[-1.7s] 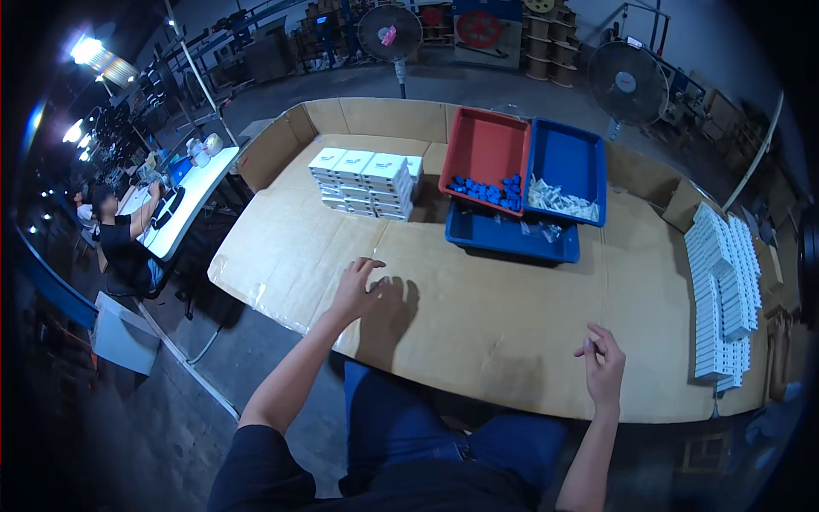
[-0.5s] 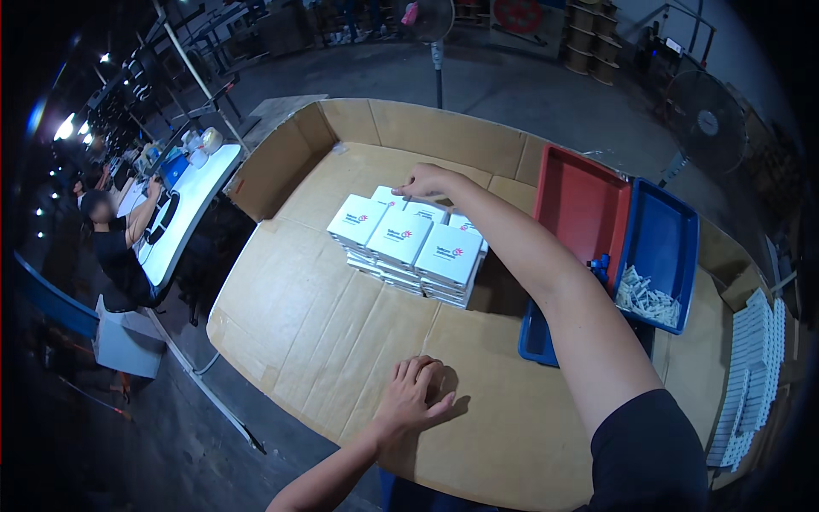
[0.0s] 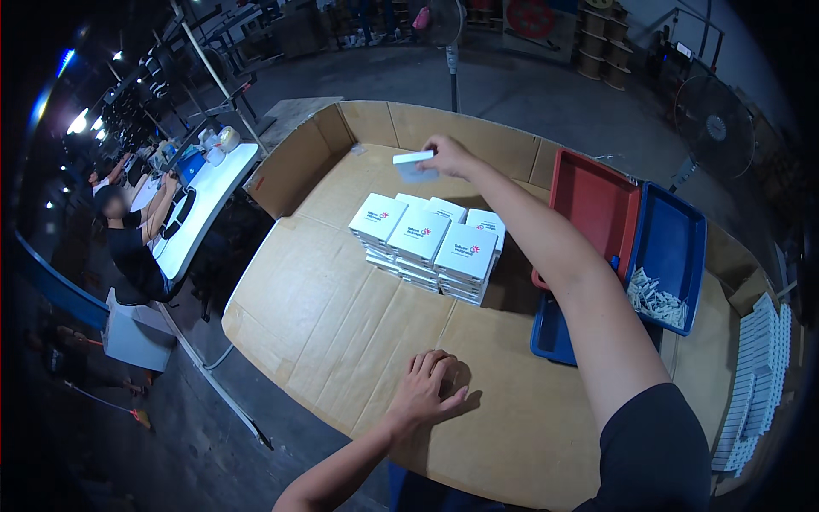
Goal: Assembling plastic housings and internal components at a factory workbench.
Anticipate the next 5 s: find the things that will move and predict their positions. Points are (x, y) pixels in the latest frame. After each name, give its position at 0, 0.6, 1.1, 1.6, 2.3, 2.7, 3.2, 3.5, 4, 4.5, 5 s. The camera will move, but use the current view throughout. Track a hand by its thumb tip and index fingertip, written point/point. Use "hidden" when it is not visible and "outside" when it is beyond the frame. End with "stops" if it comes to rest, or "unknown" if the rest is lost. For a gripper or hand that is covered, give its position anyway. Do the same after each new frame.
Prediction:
small white box with printed logo: (415, 165) (586, 328) (585, 475) (587, 481) (574, 487) (572, 480) (562, 479) (562, 486) (564, 485) (558, 482) (554, 479)
left hand: (466, 389)/(452, 360) (452, 380)/(441, 356) (557, 443)/(565, 443) (569, 478)/(578, 476) (569, 476)/(583, 475) (564, 470)/(579, 467) (566, 488)/(563, 449) (553, 482)/(559, 458) (562, 478)/(570, 471) (555, 477)/(566, 474) (550, 472)/(560, 470)
right hand: (415, 166)/(420, 154) (602, 332)/(616, 296) (597, 472)/(604, 454) (576, 500)/(602, 470) (560, 511)/(587, 478) (562, 509)/(579, 472) (595, 499)/(587, 468) (583, 498)/(579, 471) (553, 511)/(582, 471) (552, 508)/(571, 470) (554, 504)/(567, 468)

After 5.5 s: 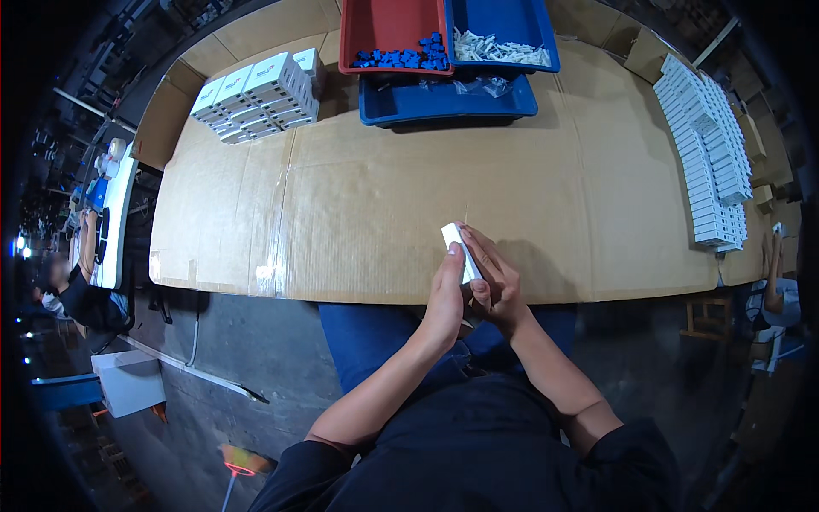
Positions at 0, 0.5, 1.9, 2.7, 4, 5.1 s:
small white box with printed logo: (459, 253) (461, 256) (437, 248) (442, 254) (444, 271) (458, 286)
left hand: (450, 245)/(476, 249) (450, 248)/(473, 252) (434, 256)/(437, 222) (466, 280)/(428, 216) (450, 300)/(431, 233) (425, 252)/(472, 253)
right hand: (473, 281)/(464, 231) (482, 283)/(465, 234) (453, 282)/(449, 248) (449, 260)/(438, 240) (466, 269)/(445, 286) (447, 327)/(452, 249)

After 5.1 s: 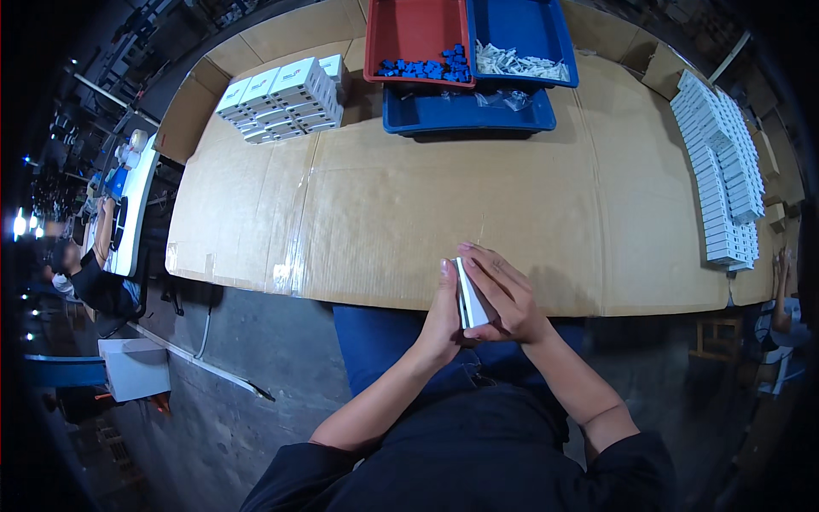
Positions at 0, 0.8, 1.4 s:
small white box with printed logo: (471, 294) (451, 262) (448, 262)
left hand: (441, 261)/(486, 264) (426, 249)/(457, 241) (433, 253)/(466, 263)
right hand: (458, 333)/(467, 259) (468, 294)/(463, 254) (464, 284)/(464, 256)

